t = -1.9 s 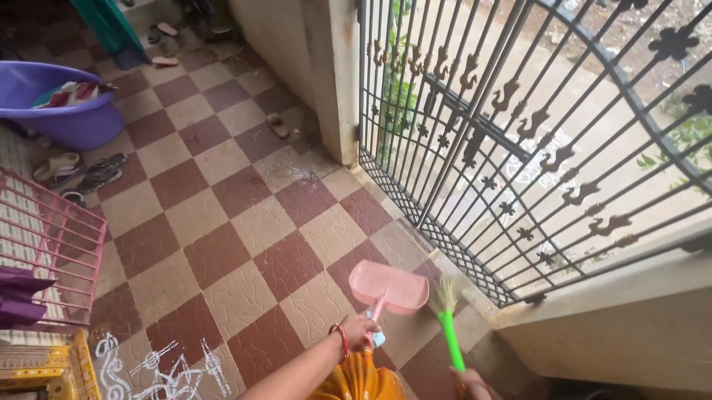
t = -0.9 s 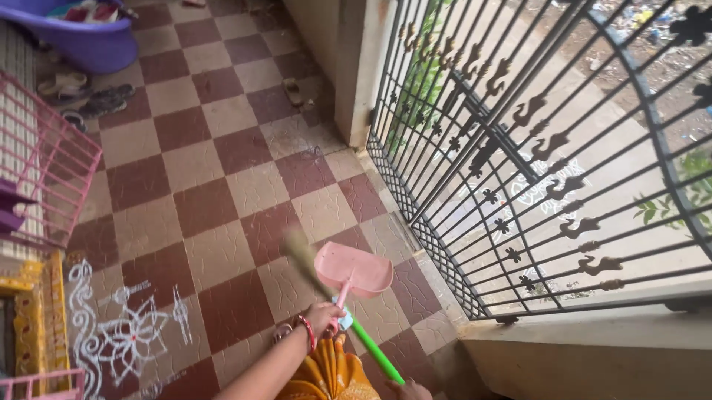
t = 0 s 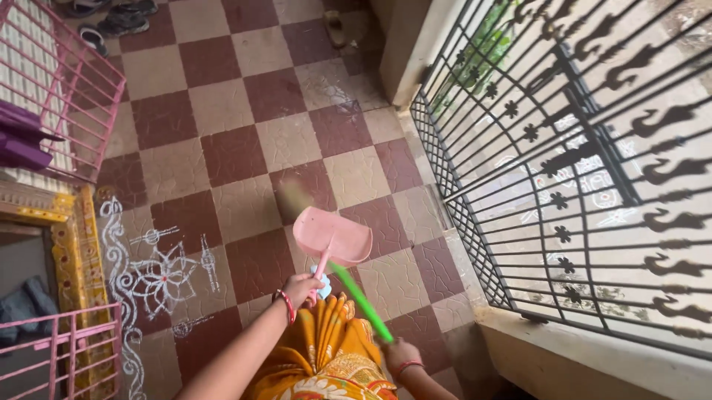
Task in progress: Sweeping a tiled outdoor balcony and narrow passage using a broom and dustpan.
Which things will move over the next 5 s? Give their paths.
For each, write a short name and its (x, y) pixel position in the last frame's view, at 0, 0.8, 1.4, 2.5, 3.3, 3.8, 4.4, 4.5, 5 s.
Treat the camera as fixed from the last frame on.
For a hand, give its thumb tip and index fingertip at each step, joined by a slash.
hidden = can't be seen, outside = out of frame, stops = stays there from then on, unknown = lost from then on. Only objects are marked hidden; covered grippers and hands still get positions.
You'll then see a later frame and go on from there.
pink plastic dustpan: (332, 239) (274, 207) (209, 183) (97, 104) (95, 77) (87, 12) outside outside outside
grass broom with green handle: (337, 269) (370, 182) (200, 250) (122, 188) (161, 59) (199, 72) (112, 37) (125, 32) outside
light blue wrapper scrap: (323, 286) (270, 249) (218, 227) (120, 137) (118, 108) (100, 53) outside outside outside
left hand: (322, 284)/(325, 283) (268, 251)/(272, 249) (216, 227)/(222, 226) (117, 142)/(126, 147) (112, 110)/(123, 112) (93, 53)/(106, 56) outside/(68, 0) outside outside
right hand: (387, 345)/(382, 339) (360, 248)/(360, 238) (267, 248)/(265, 246) (183, 168)/(178, 165) (213, 119)/(210, 112) (239, 98)/(236, 100) (156, 54)/(152, 59) (158, 46)/(156, 52) (133, 4)/(136, 12)

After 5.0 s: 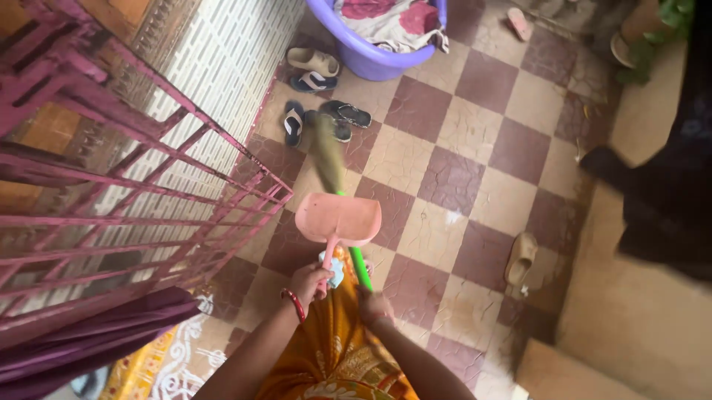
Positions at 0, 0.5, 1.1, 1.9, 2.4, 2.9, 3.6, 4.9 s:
pink plastic dustpan: (337, 222) (350, 197) (370, 164) (390, 114) (394, 94) (408, 87) (454, 61) (489, 24)
grass broom with green handle: (339, 191) (388, 203) (412, 177) (422, 151) (349, 113) (467, 130) (448, 76) (549, 73)
light blue wrapper scrap: (334, 271) (352, 245) (364, 215) (375, 156) (380, 131) (391, 121) (434, 96) (472, 56)
black flip-flop: (346, 113) (346, 113) (346, 113) (346, 113) (307, 49) (292, 93) stops
black flip-flop: (334, 128) (334, 128) (334, 128) (334, 128) (291, 114) (307, 101) stops
left hand: (331, 272)/(335, 267) (348, 243)/(352, 240) (363, 213)/(363, 215) (378, 151)/(377, 154) (379, 132)/(381, 135) (391, 122)/(391, 125) (434, 98)/(435, 102) (473, 58)/(470, 61)
right hand: (359, 289)/(356, 285) (380, 260)/(378, 257) (416, 227)/(411, 223) (422, 198)/(416, 194) (383, 176)/(380, 173) (451, 178)/(447, 175) (465, 135)/(462, 140) (512, 105)/(512, 103)

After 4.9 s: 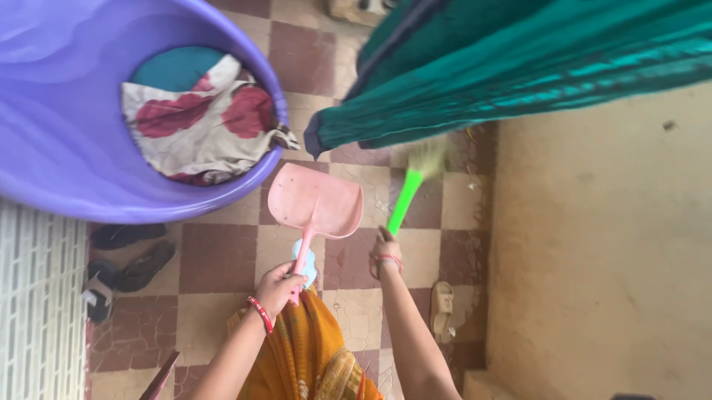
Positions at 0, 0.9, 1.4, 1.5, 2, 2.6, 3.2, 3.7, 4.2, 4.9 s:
pink plastic dustpan: (315, 207) (364, 248) (336, 284) (334, 291) (396, 323) (375, 321) (375, 314) (436, 313) (403, 240) (402, 199)
grass broom with green handle: (413, 180) (431, 258) (396, 321) (402, 320) (378, 332) (356, 339) (372, 340) (420, 340) (384, 251) (403, 227)
light blue wrapper scrap: (305, 264) (336, 296) (288, 331) (288, 337) (339, 355) (320, 353) (330, 343) (400, 351) (373, 269) (380, 227)
left hand: (305, 277)/(306, 265) (333, 311)/(337, 299) (288, 339)/(294, 327) (287, 342)/(292, 332) (338, 359)/(344, 348) (315, 357)/(322, 348) (327, 347)/(331, 338) (392, 357)/(394, 344) (367, 277)/(371, 267) (381, 229)/(384, 225)
right hand: (383, 229)/(383, 220) (388, 308)/(387, 299) (366, 350)/(365, 339) (357, 354)/(357, 342) (360, 359)/(363, 346) (335, 360)/(340, 345) (331, 385)/(333, 371) outside/(357, 391) (347, 284)/(355, 271) (344, 260)/(354, 253)

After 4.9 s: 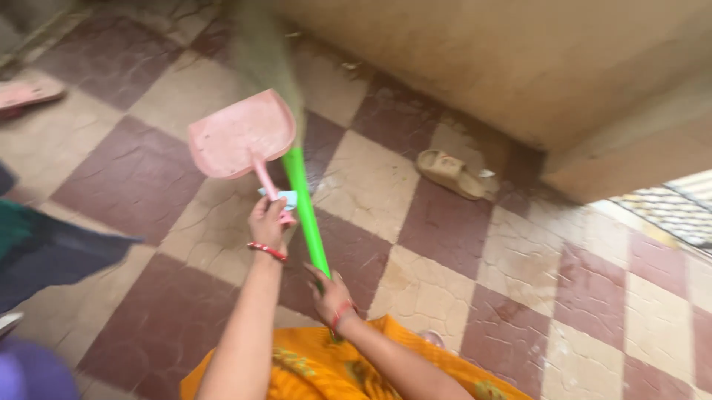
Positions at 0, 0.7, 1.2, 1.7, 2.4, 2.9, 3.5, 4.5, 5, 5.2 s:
pink plastic dustpan: (245, 139) (327, 156) (338, 165) (367, 191) (372, 160) (364, 176) (345, 144) (333, 153) (358, 155) (364, 155)
grass broom with green handle: (293, 158) (328, 185) (360, 196) stops
beige slide sandal: (451, 174) (451, 174) (451, 174) (458, 170) (442, 173) (444, 177) (350, 207) (211, 273) stops
light blue wrapper scrap: (281, 199) (335, 218) (342, 226) (357, 252) (362, 227) (349, 238) (352, 215) hidden hidden hidden
left hand: (285, 199)/(281, 191) (335, 220)/(332, 211) (340, 226)/(337, 219) (351, 260)/(349, 249) (358, 244)/(356, 229) (346, 252)/(344, 239) (342, 226)/(339, 210) (340, 213)/(341, 206) (359, 225)/(358, 215) (363, 223)/(362, 213)
right hand: (314, 285)/(309, 262) (327, 262)/(332, 243) (423, 298)/(412, 284) (448, 184)/(464, 173) (431, 187)/(438, 178) (417, 198)/(429, 179) (336, 216)/(335, 205) (148, 310)/(133, 262) (576, 364)/(578, 378) (422, 184)/(432, 180)

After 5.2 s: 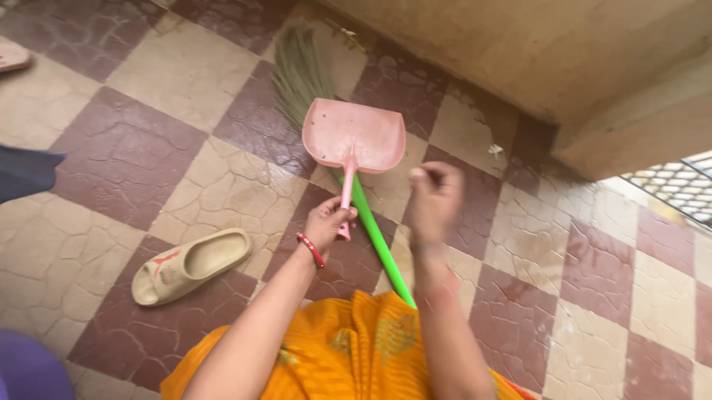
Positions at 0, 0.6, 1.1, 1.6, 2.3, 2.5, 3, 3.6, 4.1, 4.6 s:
pink plastic dustpan: (354, 141) (336, 139) (365, 144) (448, 148) (466, 178) (485, 177) (477, 204) (495, 245) (502, 273) (520, 290)
grass broom with green handle: (348, 181) (337, 189) (407, 235) (379, 230) (491, 278) (399, 264) (553, 314) (572, 371) (676, 349) (663, 387)
left hand: (354, 213)/(354, 202) (344, 213)/(342, 199) (383, 212)/(380, 204) (451, 233)/(447, 215) (468, 249)/(464, 235) (479, 254)/(474, 238) (459, 268)/(456, 260) (452, 302)/(450, 286) (458, 321)/(454, 306) (478, 330)/(476, 318)
right hand: (416, 172)/(427, 168) (355, 275)/(353, 251) (391, 324)/(393, 303) (386, 334)/(383, 318) (453, 367)/(458, 349) (411, 368)/(408, 354) (524, 383)/(521, 386) outside outside outside

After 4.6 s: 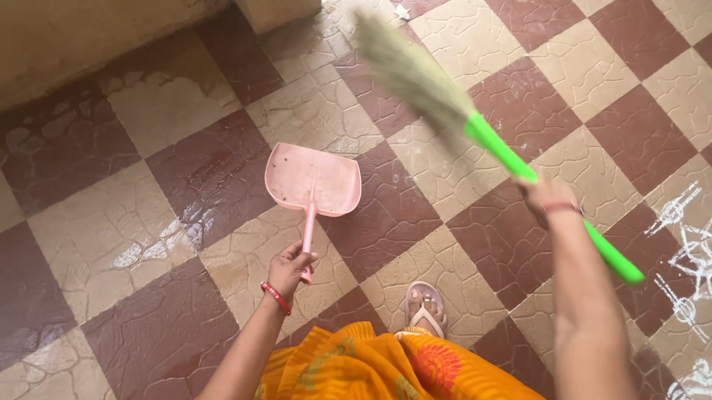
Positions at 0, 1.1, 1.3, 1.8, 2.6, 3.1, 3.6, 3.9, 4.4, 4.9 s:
pink plastic dustpan: (313, 184) (305, 178) (319, 167) (350, 149) (348, 154) (367, 158) (376, 155) (399, 169) (399, 167) (364, 167)
grass broom with green handle: (473, 124) (458, 21) (472, 77) (436, 40) (471, 36) (455, 69) (527, 24) (604, 129) (473, 45) (477, 110)
left hand: (313, 256)/(311, 243) (313, 248)/(309, 237) (327, 237)/(322, 226) (354, 217)/(350, 205) (354, 224)/(349, 212) (370, 227)/(366, 215) (378, 229)/(372, 215) (395, 239)/(391, 226) (399, 236)/(395, 224) (372, 237)/(366, 223)
right hand: (519, 186)/(513, 184) (446, 95)/(448, 78) (436, 143)/(434, 131) (417, 117)/(416, 98) (445, 130)/(463, 116) (441, 158)/(445, 160) (479, 141)/(493, 136) (536, 174)/(529, 183) (489, 151)/(501, 153) (460, 214)/(463, 226)

